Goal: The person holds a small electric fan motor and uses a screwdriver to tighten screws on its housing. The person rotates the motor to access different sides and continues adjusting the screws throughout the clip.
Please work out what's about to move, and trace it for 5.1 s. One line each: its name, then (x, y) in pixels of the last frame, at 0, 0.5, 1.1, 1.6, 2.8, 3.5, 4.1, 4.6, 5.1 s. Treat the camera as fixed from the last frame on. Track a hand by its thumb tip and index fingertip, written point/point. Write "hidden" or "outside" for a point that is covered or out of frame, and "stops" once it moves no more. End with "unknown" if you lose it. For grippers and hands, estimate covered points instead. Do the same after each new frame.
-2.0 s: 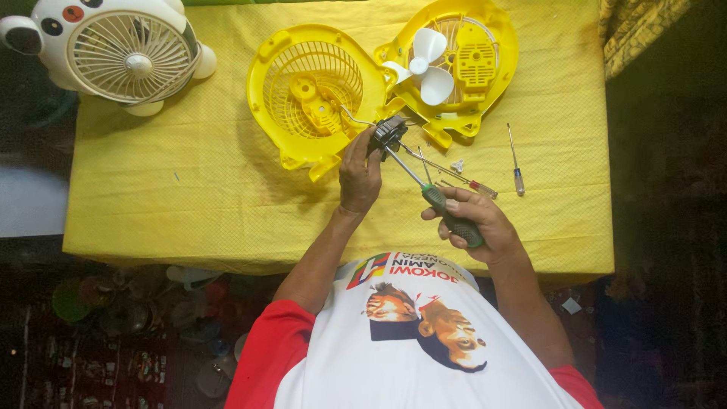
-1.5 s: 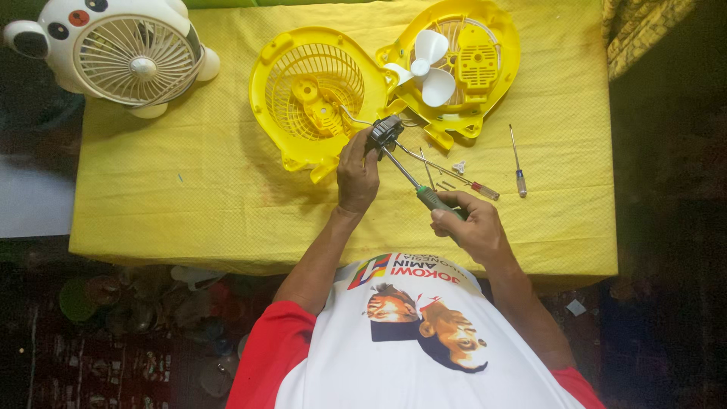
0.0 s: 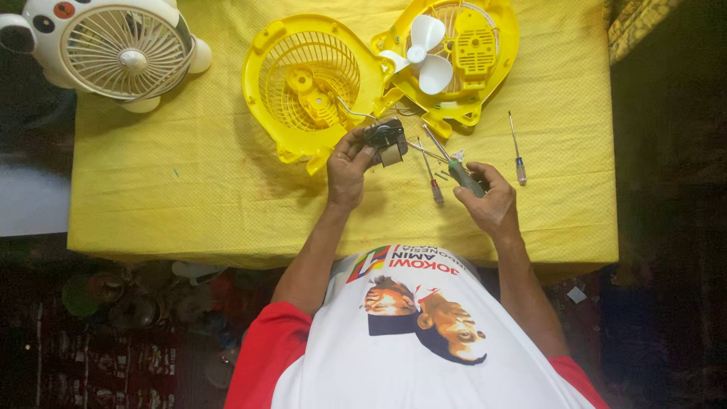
small black fan motor: (386, 140) (405, 160) (406, 167) (378, 141) (366, 135) (367, 134) (367, 135) (371, 132) (372, 132)
large green-handled screwdriver: (454, 167) (431, 138) (432, 139) (436, 162) (430, 176) (432, 175) (431, 174) (430, 179) (431, 181)
left hand: (370, 147)/(367, 129) (389, 171)/(387, 143) (405, 184)/(393, 144) (384, 155)/(373, 126) (377, 145)/(361, 118) (377, 146)/(361, 118) (377, 145)/(361, 118) (377, 145)/(364, 118) (377, 146)/(367, 117)
right hand: (457, 188)/(469, 164) (424, 168)/(432, 144) (426, 171)/(433, 145) (440, 191)/(447, 161) (437, 198)/(443, 175) (437, 199)/(443, 172) (436, 196)/(443, 171) (434, 203)/(443, 174) (453, 193)/(438, 182)

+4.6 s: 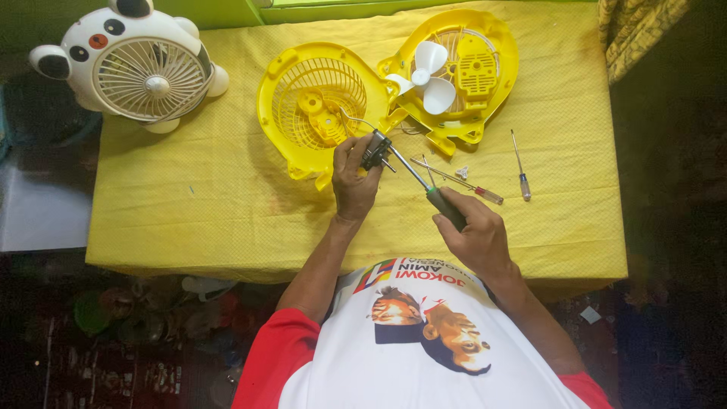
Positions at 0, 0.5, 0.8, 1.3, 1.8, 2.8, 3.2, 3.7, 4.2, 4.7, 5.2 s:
small black fan motor: (376, 150) (378, 150) (377, 149) (378, 150) (381, 151) (384, 156) (386, 157) (389, 174) (410, 190) (418, 185) (420, 184)
large green-handled screwdriver: (433, 194) (434, 196) (432, 196) (435, 196) (433, 202) (433, 209) (443, 204) (466, 191) (458, 198) (464, 200) (464, 200)
left hand: (382, 162)/(370, 137) (382, 163)/(373, 137) (382, 161)/(372, 135) (382, 163)/(374, 135) (384, 165)/(377, 136) (387, 167)/(381, 140) (389, 169)/(381, 141) (390, 187)/(378, 150) (414, 204)/(401, 166) (415, 204)/(401, 164) (410, 197)/(403, 175)
right hand: (436, 218)/(445, 189) (456, 208)/(441, 198) (452, 220)/(440, 197) (459, 206)/(442, 203) (436, 223)/(434, 200) (441, 214)/(428, 198) (459, 201)/(432, 199) (469, 212)/(472, 189) (453, 203)/(457, 196) (426, 206)/(423, 213) (430, 209)/(425, 218)

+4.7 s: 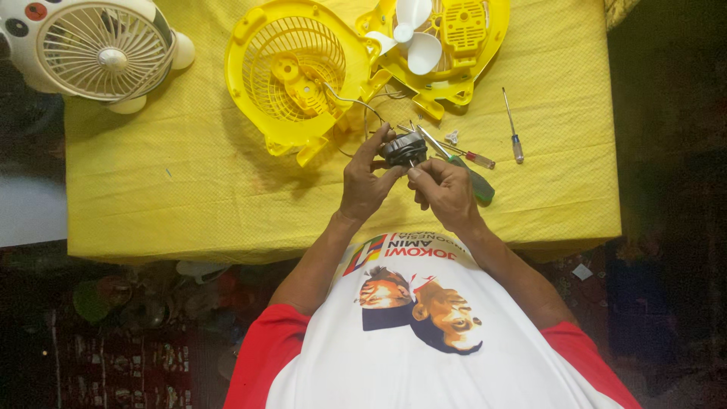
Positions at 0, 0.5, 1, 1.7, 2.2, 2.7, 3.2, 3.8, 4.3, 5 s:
small black fan motor: (404, 149) (406, 147) (407, 154) (408, 154) (410, 157) (402, 147) (392, 133) (388, 135) (396, 142) (357, 116)
large green-handled screwdriver: (457, 162) (457, 162) (457, 162) (457, 162) (457, 162) (457, 162) (452, 158) (438, 147) (427, 149) (411, 161)
left hand: (403, 169)/(386, 126) (396, 162)/(388, 138) (391, 167)/(384, 144) (388, 164)/(384, 145) (392, 168)/(389, 145) (388, 160)/(379, 138) (386, 151)/(375, 125) (379, 145)/(383, 124) (384, 158)/(391, 125) (372, 120)/(358, 101)
right hand: (414, 171)/(411, 178) (418, 174)/(414, 184) (415, 187)/(411, 196) (417, 185)/(414, 186) (418, 188)/(414, 192) (418, 178)/(415, 178) (455, 169)/(458, 155) (449, 158)/(440, 139) (431, 161)/(427, 140) (419, 189)/(417, 147)

